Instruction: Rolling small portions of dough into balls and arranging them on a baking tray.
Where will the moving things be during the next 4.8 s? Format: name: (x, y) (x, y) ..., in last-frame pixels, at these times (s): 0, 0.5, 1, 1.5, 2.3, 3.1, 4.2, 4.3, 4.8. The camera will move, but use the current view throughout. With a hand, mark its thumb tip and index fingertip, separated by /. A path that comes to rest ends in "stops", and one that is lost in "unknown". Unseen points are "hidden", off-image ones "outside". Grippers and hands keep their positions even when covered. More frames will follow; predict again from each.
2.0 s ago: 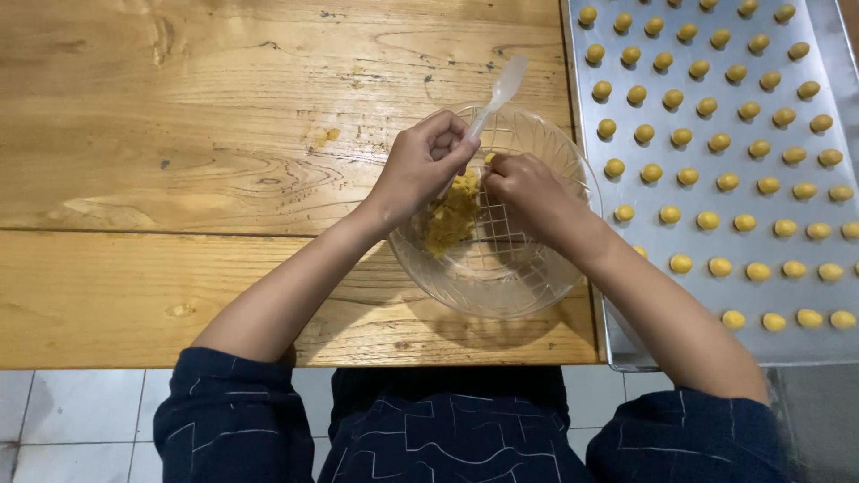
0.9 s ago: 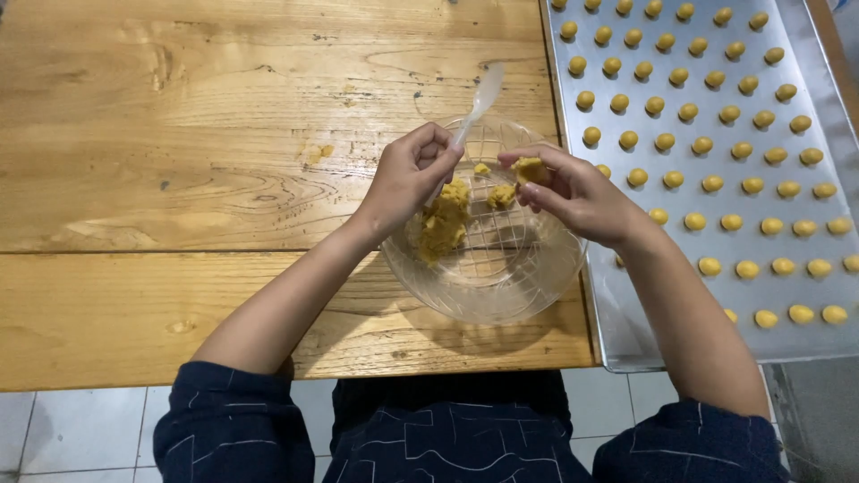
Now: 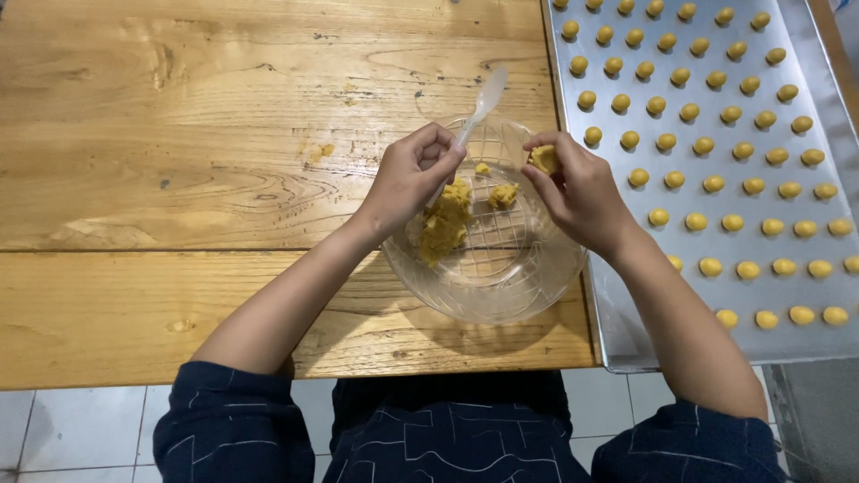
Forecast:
translucent plastic spoon: (467, 130) (467, 131) (467, 131) (467, 130) (468, 130) (471, 141) (489, 185) (490, 183) (496, 195)
small yellow dough portion: (544, 158) (542, 159) (551, 157) (545, 164) hidden (518, 186) (535, 164) (533, 164) (551, 176)
left hand: (462, 149)/(461, 157) (463, 150)/(462, 156) (464, 150)/(463, 156) (463, 150)/(461, 156) (462, 150)/(461, 156) (466, 161)/(465, 160) (484, 201)/(485, 196) (484, 201)/(485, 196) (484, 208)/(485, 199)
right hand: (530, 171)/(530, 150) (531, 177)/(516, 150) (534, 172)/(525, 155) (532, 165)/(523, 140) (494, 224)/(493, 215) (526, 184)/(494, 176) (541, 164)/(535, 145) (539, 163)/(532, 140) (527, 184)/(521, 174)

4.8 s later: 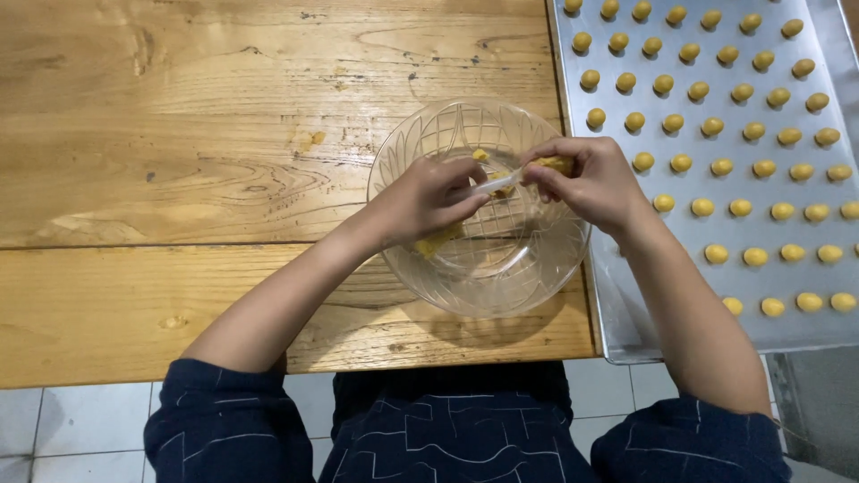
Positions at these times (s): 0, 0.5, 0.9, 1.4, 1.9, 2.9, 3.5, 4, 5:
translucent plastic spoon: (494, 185) (488, 185) (484, 183) (484, 185) (469, 170) (426, 200) stops
small yellow dough portion: (552, 164) (543, 162) (540, 157) (549, 155) (540, 135) (548, 148) hidden hidden hidden
left hand: (481, 199)/(483, 189) (482, 200)/(484, 189) (481, 197)/(483, 185) (486, 192)/(493, 180) (483, 183)/(491, 169) (450, 177)/(449, 136) (543, 100)/(584, 68) (485, 98)/(557, 64) (507, 176)/(565, 82)
right hand: (527, 173)/(520, 162) (543, 159)/(532, 150) (553, 150)/(543, 123) (579, 126)/(557, 136) (538, 157)/(561, 103) (553, 154)/(555, 144) (519, 180)/(528, 168) (428, 226)/(454, 132) (474, 222)/(437, 103)

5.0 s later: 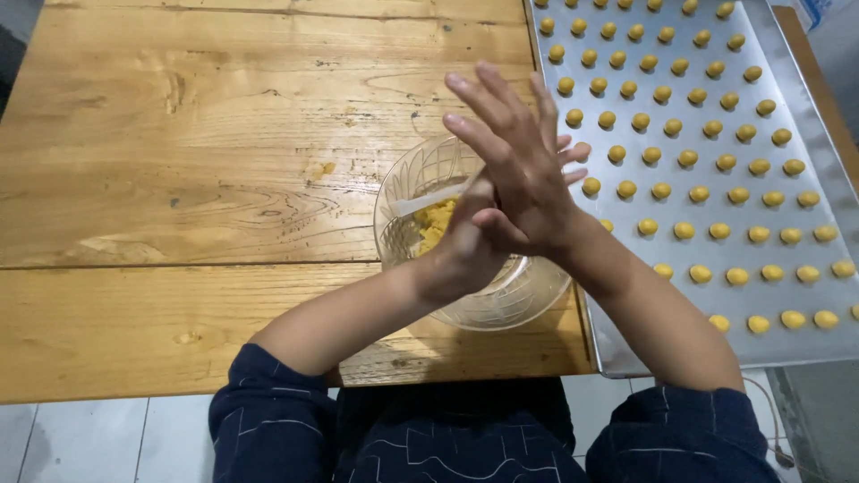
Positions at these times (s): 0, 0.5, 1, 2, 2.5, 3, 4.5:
left hand: (499, 187)/(546, 114) (481, 134)/(503, 111) (487, 186)/(548, 141) (549, 180)/(596, 152) (511, 186)/(568, 141) (454, 182)/(439, 147) (436, 248)/(425, 176)
right hand: (472, 229)/(439, 131) (454, 269)/(409, 172) (462, 247)/(426, 140) (489, 264)/(462, 160) (474, 249)/(441, 157) (468, 261)/(431, 161) (481, 235)/(460, 139)

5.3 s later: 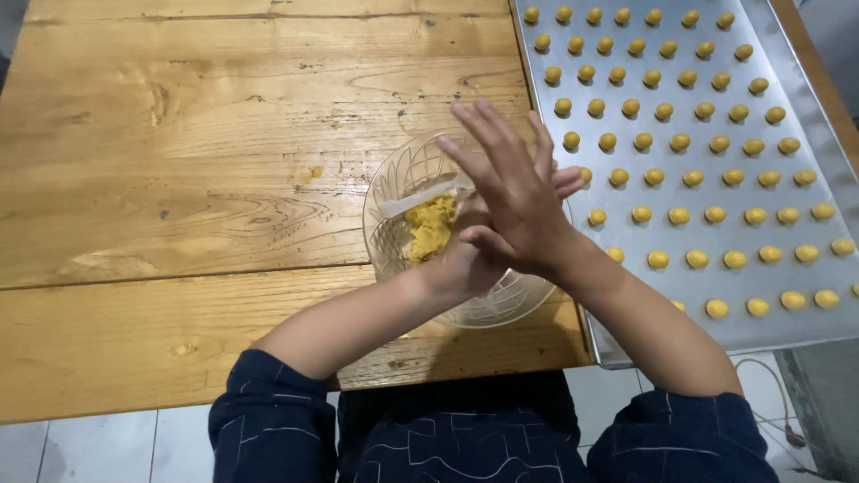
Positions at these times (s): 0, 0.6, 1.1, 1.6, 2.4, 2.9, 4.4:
small yellow dough portion: hidden (508, 174) (530, 178) (522, 193) (519, 195) (515, 202) (509, 211)
left hand: (538, 207)/(532, 159) (520, 136)/(560, 138) (532, 177)/(555, 164) (524, 194)/(546, 154) (522, 198)/(548, 158) (522, 206)/(543, 170) (513, 220)/(547, 155)
right hand: (461, 233)/(444, 148) (507, 181)/(517, 156) (515, 178)/(559, 141) (499, 195)/(537, 150) (502, 203)/(538, 159) (502, 203)/(522, 175) (504, 225)/(495, 200)

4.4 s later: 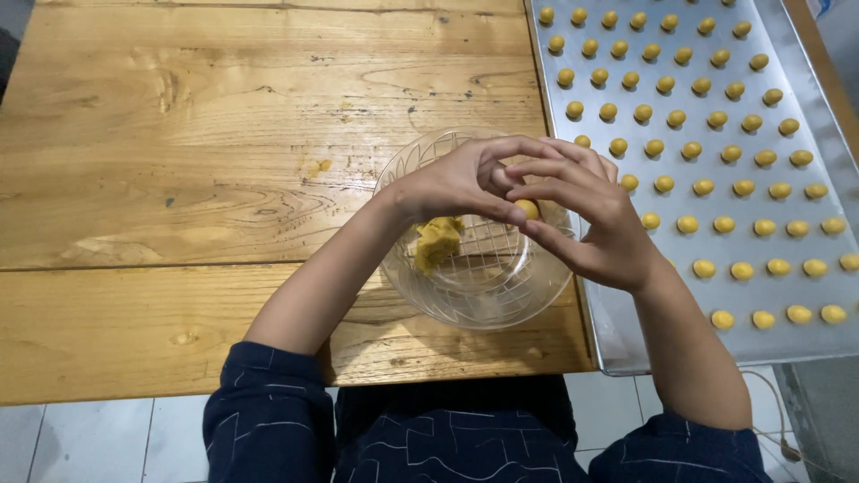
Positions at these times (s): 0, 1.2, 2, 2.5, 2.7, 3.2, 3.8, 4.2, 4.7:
clear patterned mixing bowl: (476, 229) (476, 229) (476, 229) (456, 231) (409, 227) (268, 220) (171, 209) (164, 212) (164, 212)
small yellow dough portion: (526, 209) (650, 306) (623, 334) stops
left hand: (525, 220)/(561, 154) (574, 261)/(590, 200) (409, 192)/(388, 163) (375, 235)/(376, 204) (322, 221)/(323, 192) (182, 216)/(180, 193) (74, 191)/(69, 187) (364, 224)/(373, 208) (558, 230)/(551, 245)
right hand: (515, 224)/(507, 198) (639, 324)/(643, 312) (600, 225)/(584, 202) (548, 219)/(540, 198) (502, 214)/(497, 192) (365, 209)/(363, 186) (262, 207)/(271, 171) (458, 238)/(436, 177) outside

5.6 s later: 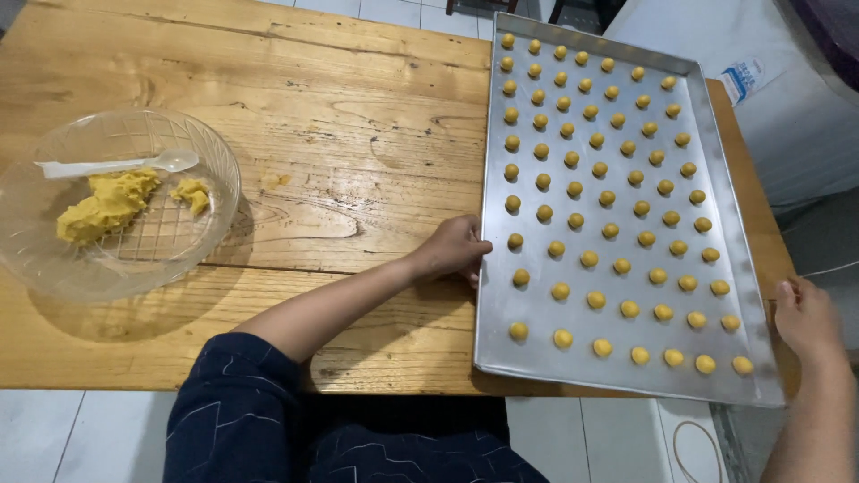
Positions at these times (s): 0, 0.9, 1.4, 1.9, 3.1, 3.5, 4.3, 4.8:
metal baking tray: (604, 178) (546, 181) (549, 179) (538, 188) (509, 175) (522, 185) (503, 185) (492, 184)
left hand: (490, 247)/(481, 242) (412, 141)/(401, 131) (496, 331)/(488, 343) (425, 286)/(426, 296) (364, 267)/(377, 276) (362, 193)/(361, 190) (388, 190)/(388, 186) (389, 173)/(400, 156)
right hand: (783, 281)/(789, 278) (676, 280)/(677, 263) (666, 308)/(661, 290) (635, 322)/(625, 305) (606, 353)/(603, 334) (553, 351)/(553, 351) (444, 435)/(432, 368) (445, 348)/(447, 285)

